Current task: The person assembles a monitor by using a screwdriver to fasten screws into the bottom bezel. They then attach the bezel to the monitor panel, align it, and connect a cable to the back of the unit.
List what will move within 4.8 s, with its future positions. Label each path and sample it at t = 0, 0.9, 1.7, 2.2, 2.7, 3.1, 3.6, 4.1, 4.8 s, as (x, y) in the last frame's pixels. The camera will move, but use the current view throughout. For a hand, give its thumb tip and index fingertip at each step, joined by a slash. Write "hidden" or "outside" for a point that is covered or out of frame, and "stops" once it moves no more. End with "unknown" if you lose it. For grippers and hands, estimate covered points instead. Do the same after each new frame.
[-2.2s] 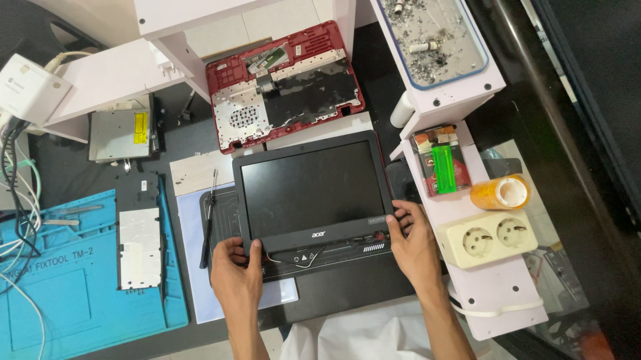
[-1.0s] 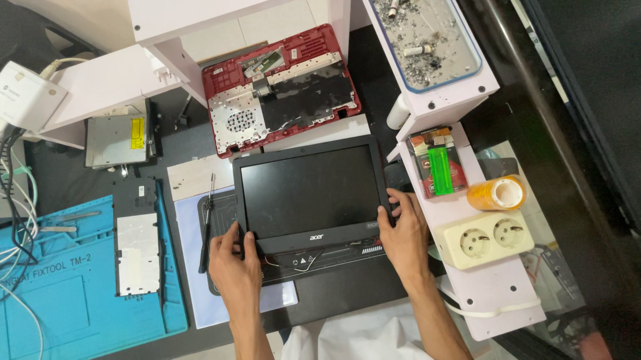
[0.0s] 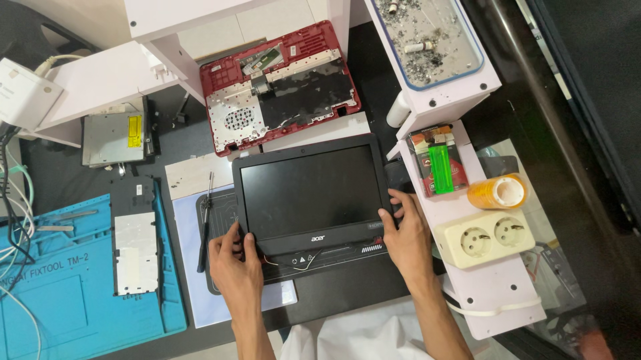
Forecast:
black Acer laptop display assembly with red back: (311, 197) (313, 194) (312, 196) (307, 198) (292, 205) (287, 197) (282, 193) (283, 198) (287, 202)
left hand: (249, 235)/(237, 223) (253, 220)/(236, 212) (252, 214)/(235, 208) (227, 213)/(229, 209) (201, 233)/(215, 235) (193, 221)/(208, 223) (166, 190)/(184, 184) (173, 194)/(185, 187) (195, 196)/(198, 187)
right hand: (382, 213)/(391, 191) (383, 198)/(392, 182) (383, 197)/(391, 178) (383, 193)/(391, 177) (379, 185)/(377, 186) (379, 168)/(373, 168) (378, 167)/(374, 164) (383, 151)/(374, 146) (385, 138)/(372, 140)

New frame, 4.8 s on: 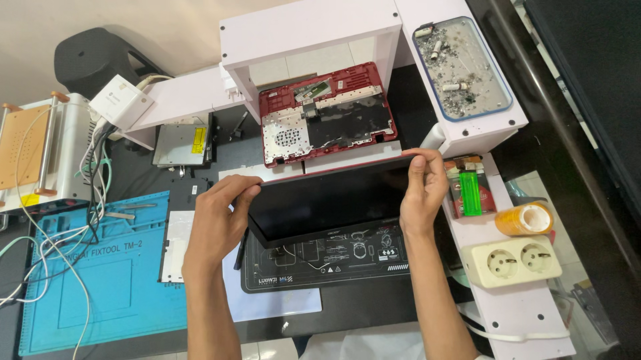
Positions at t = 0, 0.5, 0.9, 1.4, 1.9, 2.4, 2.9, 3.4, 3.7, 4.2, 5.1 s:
black Acer laptop display assembly with red back: (329, 201) (330, 202) (330, 204) (327, 203) (331, 200) (329, 203) (325, 208) (325, 209) (325, 209) (323, 200) (328, 218)
left hand: (255, 186)/(258, 180) (285, 184)/(279, 184) (319, 179)/(309, 182) (353, 175)/(341, 179) (381, 172)/(361, 177) (367, 177)/(351, 181) (232, 207)/(241, 205) (251, 225)/(259, 226) (259, 236)/(264, 247) (253, 239)/(255, 236) (240, 277)/(236, 254)
right hand: (419, 155)/(406, 156) (421, 158)/(409, 159) (422, 160)/(408, 159) (422, 161)/(407, 163) (424, 162)/(409, 161) (422, 166)/(409, 166) (424, 173)/(413, 172) (426, 176)/(415, 173) (426, 177)/(415, 174) (412, 167)/(409, 150) (394, 194)/(400, 167)

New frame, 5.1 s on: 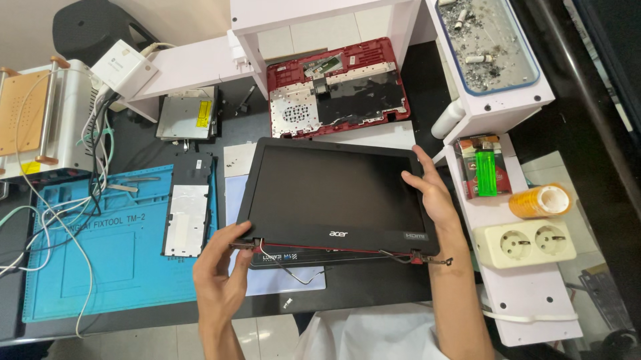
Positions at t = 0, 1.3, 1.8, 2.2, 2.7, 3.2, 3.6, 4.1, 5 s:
black Acer laptop display assembly with red back: (339, 196) (337, 189) stops
left hand: (249, 251)/(245, 227) (253, 211)/(253, 204) (252, 207)/(250, 198) (253, 207)/(250, 197) (253, 210)/(247, 200) (251, 211)/(242, 201) (249, 212)/(244, 205) (256, 212)/(249, 201) (245, 213)/(242, 207)
right hand: (406, 175)/(412, 147) (433, 172)/(409, 163) (380, 245)/(391, 247) (311, 211)/(305, 195) (279, 212)/(274, 200) (279, 212)/(274, 203) (278, 213)/(273, 203) (276, 214)/(270, 203) (266, 215)/(262, 202)

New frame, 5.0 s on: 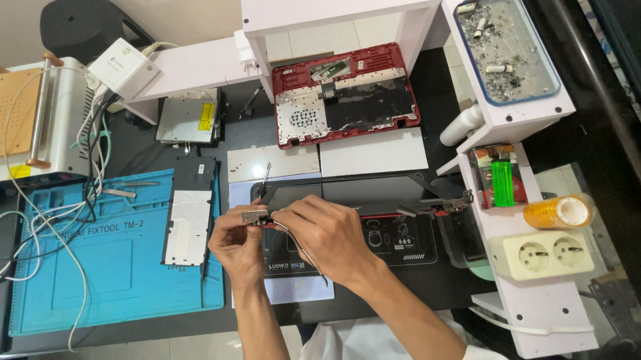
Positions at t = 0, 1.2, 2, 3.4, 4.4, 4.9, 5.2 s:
left hand: (259, 226)/(253, 219) (256, 225)/(255, 217) (259, 226)/(256, 217) (252, 222)/(252, 216) (270, 206)/(265, 199) (276, 206)/(267, 194) (273, 210)/(267, 200)
right hand: (283, 229)/(278, 216) (284, 226)/(281, 215) (283, 227)/(280, 216) (272, 225)/(272, 217) (306, 221)/(306, 212) stops

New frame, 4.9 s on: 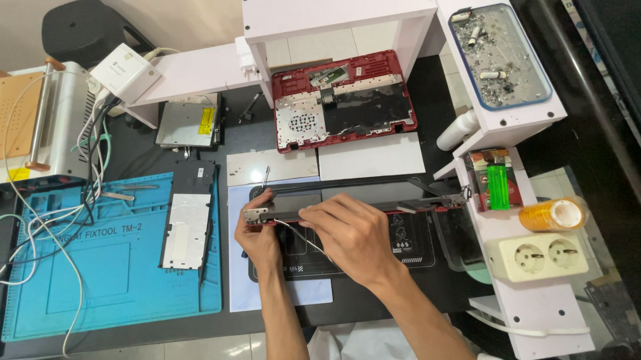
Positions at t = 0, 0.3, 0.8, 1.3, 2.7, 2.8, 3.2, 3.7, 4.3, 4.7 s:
black Acer laptop display assembly with red back: (350, 199) (350, 201) (350, 197) (351, 202) (359, 203) (354, 206) (353, 207) (352, 207) (354, 211) (361, 228)
left hand: (277, 207)/(268, 195) (273, 211)/(267, 201) (258, 225)/(256, 219) (260, 228)/(255, 221) (331, 228)/(339, 216) (330, 229)/(338, 216) (367, 227)/(368, 212) (404, 227)/(409, 209) (400, 232)/(405, 217) (395, 268)/(401, 256)
right hand: (306, 222)/(306, 213) (308, 222)/(307, 213) (308, 222)/(308, 214) (343, 221)/(342, 214) (434, 222)/(471, 192) (433, 214)/(447, 196) (437, 213)/(442, 204) (436, 214)/(441, 207) (445, 220)/(446, 213) (460, 238)/(449, 217)

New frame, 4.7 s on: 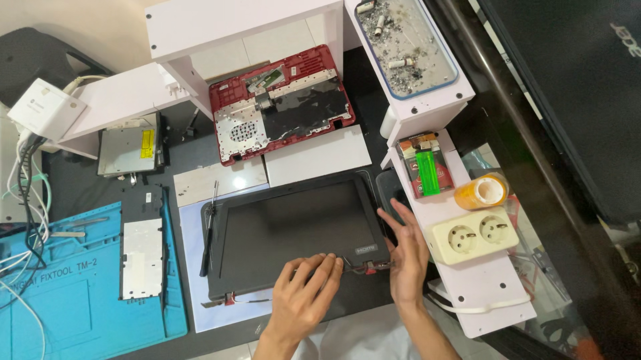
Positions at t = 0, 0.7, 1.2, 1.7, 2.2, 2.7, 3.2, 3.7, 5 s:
black Acer laptop display assembly with red back: (296, 236) (301, 237) (301, 238) (299, 226) (299, 214) (297, 201) (296, 195) stops
left hand: (335, 271)/(337, 259) (338, 283)/(339, 274) (339, 293)/(330, 281) (227, 248)/(220, 236) (233, 232)/(223, 223) (232, 223)/(224, 215) (234, 215)/(224, 208) (234, 209)/(225, 202) (303, 268)/(301, 267)
right hand: (403, 231)/(393, 209) (371, 228)/(366, 229) (368, 213)/(366, 214) (369, 200)/(366, 197) (356, 204)/(367, 173) (353, 204)/(362, 169) (384, 218)/(375, 202) (376, 231)/(372, 223) (370, 235)/(369, 230)

